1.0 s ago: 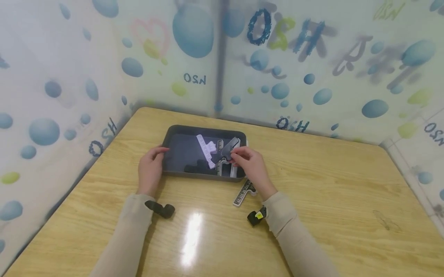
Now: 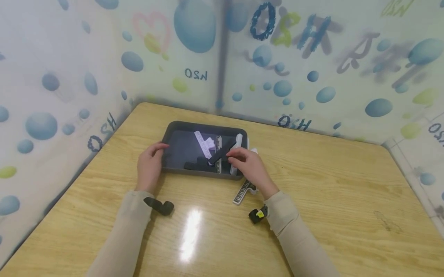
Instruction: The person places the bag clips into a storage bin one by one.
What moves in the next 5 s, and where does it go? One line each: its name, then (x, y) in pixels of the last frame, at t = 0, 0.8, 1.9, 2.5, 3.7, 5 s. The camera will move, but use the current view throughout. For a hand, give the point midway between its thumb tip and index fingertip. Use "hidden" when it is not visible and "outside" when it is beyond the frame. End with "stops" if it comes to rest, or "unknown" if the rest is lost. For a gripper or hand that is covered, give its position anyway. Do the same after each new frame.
piano-key patterned bag clip: (244, 189) (244, 189) (244, 189) (247, 186) (250, 186) (258, 160)
right hand: (224, 158) (222, 161) (257, 161) (253, 183) (253, 183) (260, 159)

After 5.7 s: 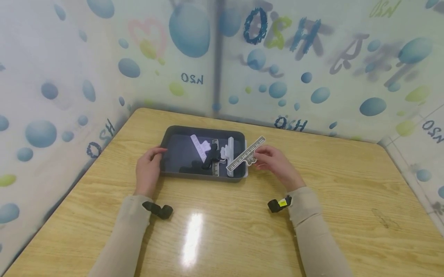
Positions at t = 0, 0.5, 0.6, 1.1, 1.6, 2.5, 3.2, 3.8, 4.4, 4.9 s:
piano-key patterned bag clip: (247, 154) (244, 155) (244, 155) (243, 157) (241, 158) (231, 158) stops
right hand: (251, 153) (248, 151) (247, 151) (246, 152) (244, 151) (256, 148) (263, 150) (252, 154) (250, 154) (248, 156)

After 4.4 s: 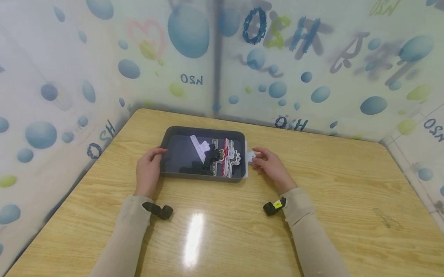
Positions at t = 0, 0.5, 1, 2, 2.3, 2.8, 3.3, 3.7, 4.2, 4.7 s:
white bag clip: (248, 158) (249, 161) (250, 161) (250, 161) (251, 161) (253, 162) (255, 163) (257, 162) (258, 163) (260, 163)

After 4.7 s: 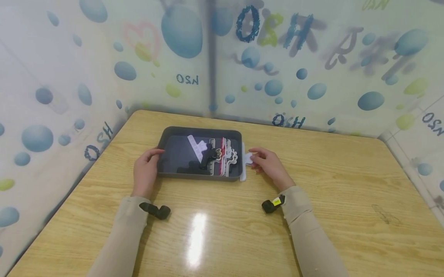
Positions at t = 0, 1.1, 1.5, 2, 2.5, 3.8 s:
white bag clip: (245, 159) (248, 158) (247, 152) (235, 146) (215, 144) (206, 146)
right hand: (247, 154) (250, 152) (251, 146) (240, 142) (220, 142) (208, 150)

